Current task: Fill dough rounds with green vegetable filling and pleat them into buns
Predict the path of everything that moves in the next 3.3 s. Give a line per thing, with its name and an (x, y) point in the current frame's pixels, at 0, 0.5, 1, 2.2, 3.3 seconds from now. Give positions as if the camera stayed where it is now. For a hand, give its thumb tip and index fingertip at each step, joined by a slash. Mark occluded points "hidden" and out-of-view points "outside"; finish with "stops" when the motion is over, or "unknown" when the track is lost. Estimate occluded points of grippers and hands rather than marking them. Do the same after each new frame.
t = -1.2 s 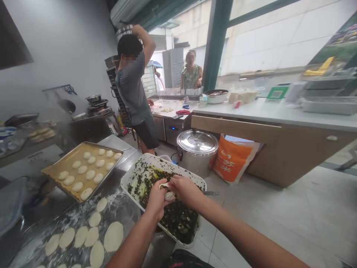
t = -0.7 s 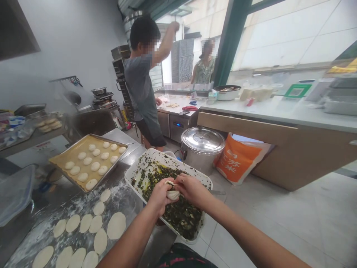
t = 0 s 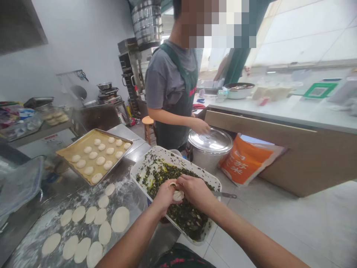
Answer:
filled dough bun: (177, 194) (173, 191) (170, 194) stops
left hand: (178, 187)/(181, 183) (167, 177)/(174, 179) (162, 176)/(176, 183) (159, 175)/(173, 183) (159, 174)/(174, 187)

